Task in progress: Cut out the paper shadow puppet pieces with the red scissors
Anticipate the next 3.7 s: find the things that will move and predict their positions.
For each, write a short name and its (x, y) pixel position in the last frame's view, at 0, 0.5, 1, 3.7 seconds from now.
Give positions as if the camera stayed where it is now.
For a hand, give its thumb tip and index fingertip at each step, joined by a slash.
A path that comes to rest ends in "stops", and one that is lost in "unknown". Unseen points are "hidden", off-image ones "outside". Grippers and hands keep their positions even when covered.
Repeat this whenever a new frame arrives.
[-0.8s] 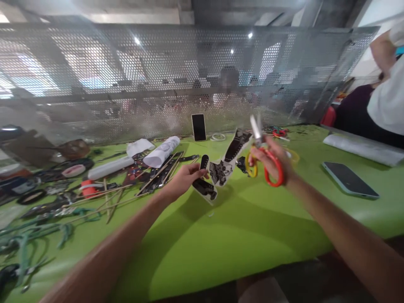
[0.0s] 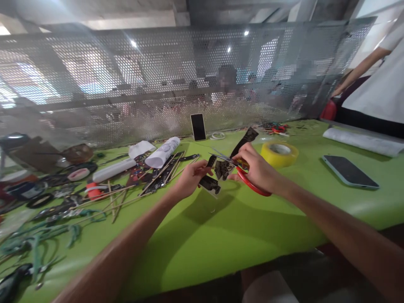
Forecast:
red and yellow handled scissors: (242, 173) (243, 173) (257, 154) (246, 175)
large black-and-white paper puppet cutout: (224, 167) (227, 168) (211, 159) (230, 161)
left hand: (214, 170)/(213, 167) (216, 171)/(215, 169) (203, 165)/(204, 161) (222, 173)/(220, 169)
right hand: (225, 176)/(233, 164) (226, 176)/(234, 170) (242, 150)/(246, 149) (229, 168)/(237, 174)

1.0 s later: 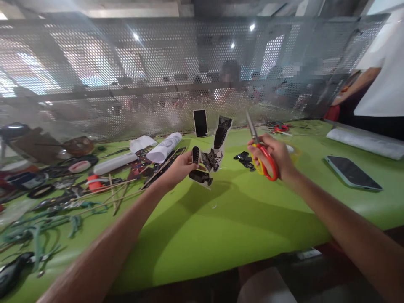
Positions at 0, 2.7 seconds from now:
red and yellow handled scissors: (261, 151) (250, 172)
large black-and-white paper puppet cutout: (213, 156) (233, 158)
left hand: (205, 161)/(205, 158) (224, 169)/(222, 166)
right hand: (245, 147)/(249, 147) (233, 164)/(239, 171)

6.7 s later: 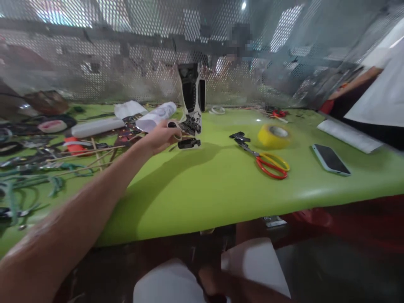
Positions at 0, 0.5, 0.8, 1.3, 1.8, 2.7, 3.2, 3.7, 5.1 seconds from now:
red and yellow handled scissors: (264, 161) (264, 161) (262, 161) (267, 146) (229, 119) (232, 129) (230, 128) (232, 128) (237, 126)
large black-and-white paper puppet cutout: (194, 122) (200, 127) (201, 130) (214, 135) (207, 131) (213, 142) (212, 141) (214, 141) (216, 127)

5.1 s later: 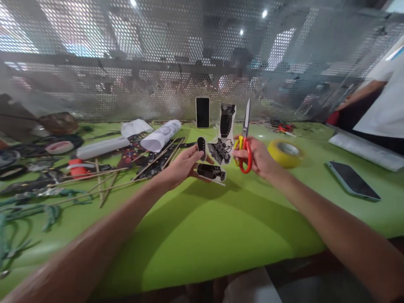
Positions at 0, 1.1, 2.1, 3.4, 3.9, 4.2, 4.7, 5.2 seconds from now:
red and yellow handled scissors: (244, 145) (242, 173) (243, 175) (242, 185) stops
large black-and-white paper puppet cutout: (222, 146) (198, 111) (221, 126) (227, 136) (227, 131) (227, 132) (232, 137) (236, 135)
left hand: (208, 150)/(211, 154) (177, 123)/(166, 127) (207, 144)/(197, 139) (214, 161)/(201, 173) (216, 160)/(204, 171) (220, 162)/(205, 170) (225, 166)/(210, 174) (214, 147)/(205, 167)
right hand: (230, 153)/(236, 140) (225, 184)/(221, 172) (224, 181)/(226, 172) (222, 192)/(228, 190) (224, 190)/(229, 191) (224, 190)/(230, 192) (221, 192)/(226, 189) (222, 189)/(226, 189)

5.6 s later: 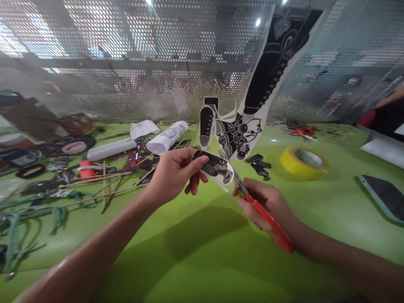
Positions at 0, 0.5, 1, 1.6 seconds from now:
large black-and-white paper puppet cutout: (246, 122) (253, 127) (251, 127) (243, 128)
left hand: (212, 159)/(198, 173) (218, 164)/(204, 180) (226, 169)/(213, 186) (223, 166)/(209, 178)

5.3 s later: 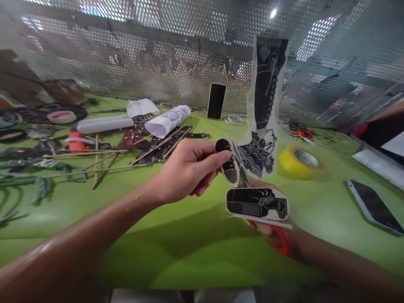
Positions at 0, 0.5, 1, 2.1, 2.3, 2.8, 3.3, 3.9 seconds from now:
red and yellow handled scissors: hidden (258, 206) hidden (254, 174) (256, 172) (257, 185) (263, 183) (265, 181)
large black-and-white paper puppet cutout: (263, 122) (263, 119) (202, 131) (181, 146) (193, 142) (224, 200) (236, 205) (236, 199)
small paper puppet arm cutout: hidden hidden (246, 196) (228, 162) stops
left hand: (231, 153)/(212, 178) (236, 160)/(224, 181) (234, 163)/(221, 179) (186, 151)/(180, 141) (196, 149)/(192, 143) (232, 192)/(217, 207) (230, 206)/(223, 207) (220, 211)/(214, 227)

